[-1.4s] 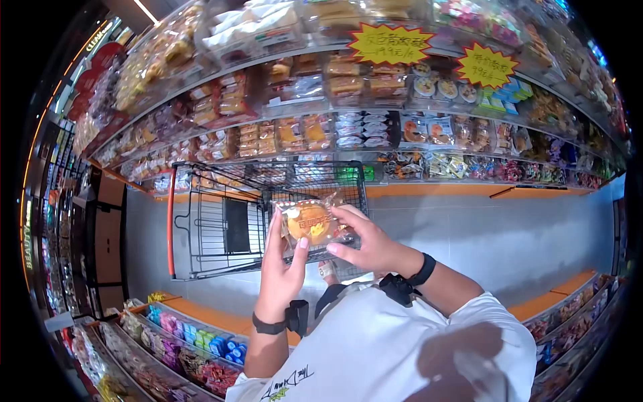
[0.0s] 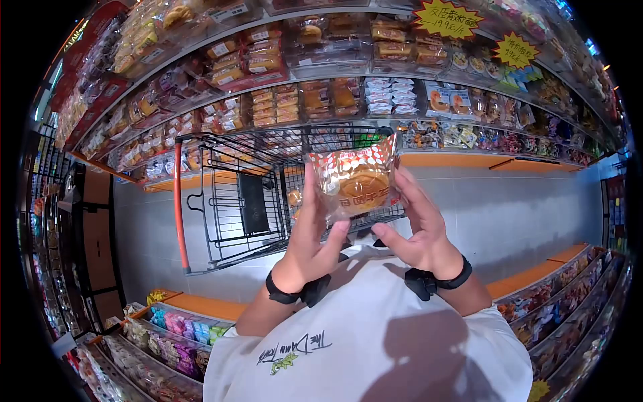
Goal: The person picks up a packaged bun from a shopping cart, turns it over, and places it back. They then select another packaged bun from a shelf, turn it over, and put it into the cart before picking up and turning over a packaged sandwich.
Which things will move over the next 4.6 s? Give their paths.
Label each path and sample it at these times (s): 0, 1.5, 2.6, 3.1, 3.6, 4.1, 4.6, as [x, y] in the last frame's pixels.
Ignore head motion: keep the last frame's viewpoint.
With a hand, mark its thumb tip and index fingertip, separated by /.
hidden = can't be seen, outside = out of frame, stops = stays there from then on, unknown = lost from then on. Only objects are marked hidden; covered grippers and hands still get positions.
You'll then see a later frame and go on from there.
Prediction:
packaged bun in clear wrapper: [356, 184] [434, 183] [416, 186] [436, 184] [404, 191] [328, 181] [312, 185]
left hand: [348, 222]/[308, 163] [411, 186]/[417, 164] [401, 175]/[404, 162] [431, 177]/[428, 168] [383, 191]/[389, 180] [311, 180]/[316, 177] [295, 182]/[302, 182]
right hand: [377, 230]/[392, 170] [463, 170]/[448, 142] [449, 180]/[443, 150] [466, 173]/[459, 148] [423, 184]/[406, 157] [322, 187]/[324, 165] [306, 193]/[318, 177]

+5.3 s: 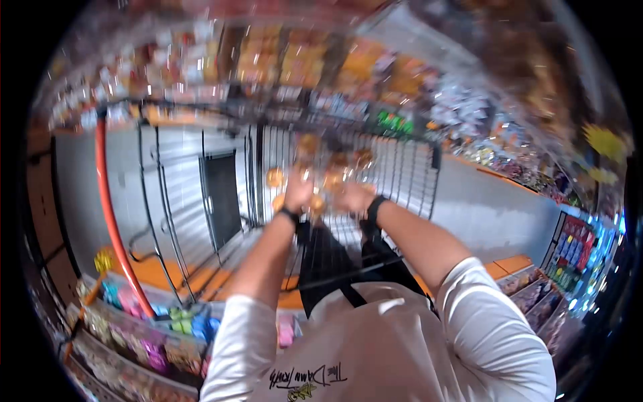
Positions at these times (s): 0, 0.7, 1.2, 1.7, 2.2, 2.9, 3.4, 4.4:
packaged bun in clear wrapper: hidden hidden hidden [554, 114] [566, 269] [534, 300] [486, 345] [511, 345]
left hand: [312, 177]/[309, 167] [474, 141]/[472, 130] outside [570, 122]/[536, 67] [560, 291]/[564, 261] [518, 332]/[524, 312] [464, 359]/[468, 355] [481, 368]/[519, 363]
right hand: [330, 198]/[330, 191] [501, 60]/[491, 43] outside [548, 161]/[543, 118] [548, 297]/[561, 267] [532, 300]/[539, 282] [487, 352]/[508, 326] [501, 352]/[521, 320]

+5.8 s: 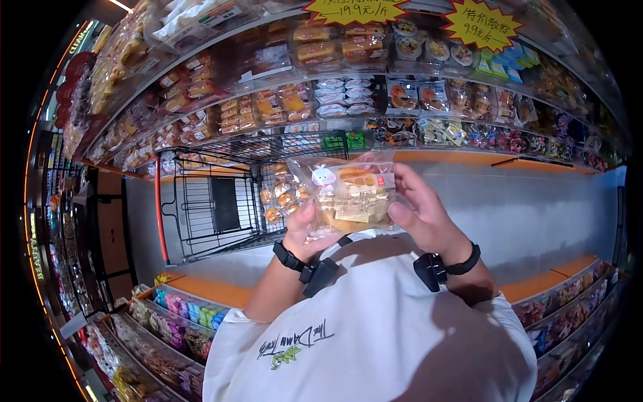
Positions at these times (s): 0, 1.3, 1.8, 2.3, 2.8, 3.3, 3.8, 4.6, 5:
packaged bun in clear wrapper: [353, 196] [443, 173] [342, 187] [260, 208] [203, 194] [182, 182] [200, 176] [235, 201] [216, 196]
left hand: [305, 208]/[354, 169] [416, 175]/[415, 142] [306, 213]/[304, 183] [221, 219]/[230, 190] [173, 203]/[188, 182] [155, 195]/[164, 172] [169, 189]/[181, 166] [207, 218]/[213, 192] [213, 215]/[193, 195]
right hand: [389, 207]/[382, 164] [454, 210]/[482, 169] [365, 210]/[366, 174] [272, 227]/[262, 204] [201, 203]/[188, 188] [190, 205]/[173, 174] [206, 200]/[196, 166] [247, 219]/[232, 193] [220, 205]/[218, 182]

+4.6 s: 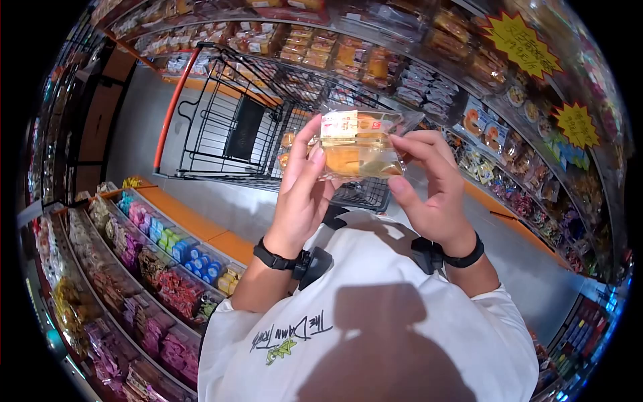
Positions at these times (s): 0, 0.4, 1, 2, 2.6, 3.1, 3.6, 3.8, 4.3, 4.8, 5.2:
packaged bun in clear wrapper: [359, 145] [294, 122] [289, 136] [293, 121] stops
packaged bun in clear wrapper: hidden hidden hidden hidden hidden hidden hidden outside [397, 48] [454, 210] [437, 240]
left hand: [317, 147]/[323, 117] [280, 141]/[261, 105] [286, 132]/[285, 130] [283, 128]/[278, 128] [372, 98]/[372, 97] outside outside outside/[399, 6] [366, 46]/[360, 37] [426, 190]/[427, 173] [407, 222]/[414, 196]
right hand: [390, 179]/[393, 141] [307, 135]/[311, 107] [291, 129]/[292, 137] [307, 130]/[306, 128] [405, 63]/[402, 61] outside outside [389, 3]/outside [401, 82]/[425, 48] [469, 256]/[483, 233] [451, 283]/[467, 272]

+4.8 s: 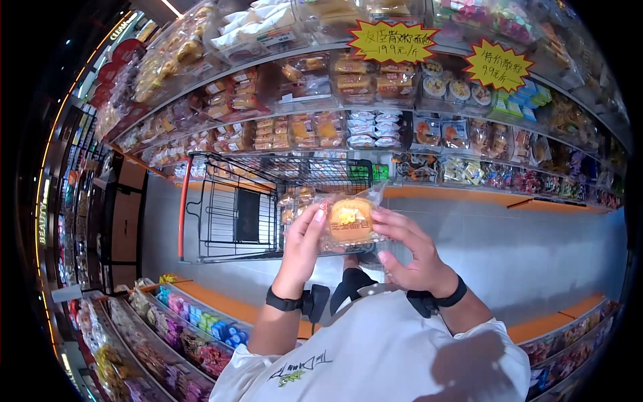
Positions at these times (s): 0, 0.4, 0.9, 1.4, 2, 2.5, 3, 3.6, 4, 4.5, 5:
packaged bun in clear wrapper: [351, 219] [332, 245] [294, 245] [220, 211] [222, 201] [256, 207] [328, 243] [355, 239] [294, 252] [231, 237] [196, 226]
left hand: [319, 214]/[331, 201] [299, 240]/[317, 222] [266, 246]/[278, 221] [191, 211]/[204, 196] [197, 198]/[204, 197] [223, 194]/[230, 199] [290, 215]/[293, 224] [330, 230]/[347, 210] [236, 244]/[300, 216] [191, 237]/[233, 205] [173, 222]/[202, 199]
right hand: [384, 253]/[375, 227] [372, 282]/[359, 264] [320, 282]/[333, 216] [232, 223]/[235, 197] [234, 197]/[240, 192] [278, 202]/[280, 197] [374, 233]/[377, 245] [352, 248]/[363, 249] [306, 271]/[285, 213] [240, 259]/[217, 205] [199, 245]/[185, 202]

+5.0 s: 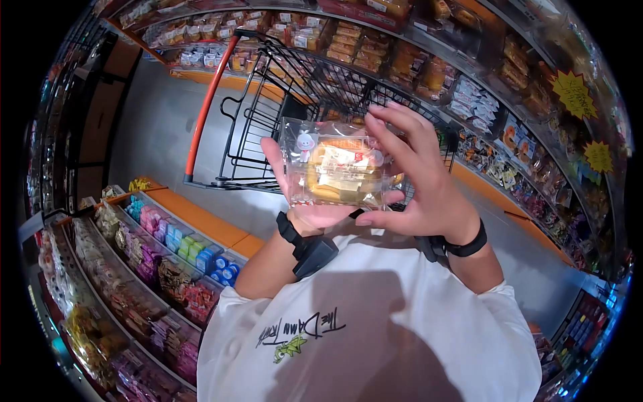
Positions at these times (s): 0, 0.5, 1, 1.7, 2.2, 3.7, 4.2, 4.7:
packaged bun in clear wrapper: [340, 169] [396, 152] [453, 178] [388, 166] [370, 145] [407, 103] stops
left hand: [260, 140]/[364, 121] [309, 112]/[413, 111] [451, 173]/[422, 152] [389, 168]/[383, 164] [366, 156]/[365, 153] unknown
right hand: [365, 217]/[370, 123] [425, 189]/[439, 120] [463, 166]/[454, 152] [395, 167]/[395, 165] [372, 154]/[373, 149] unknown

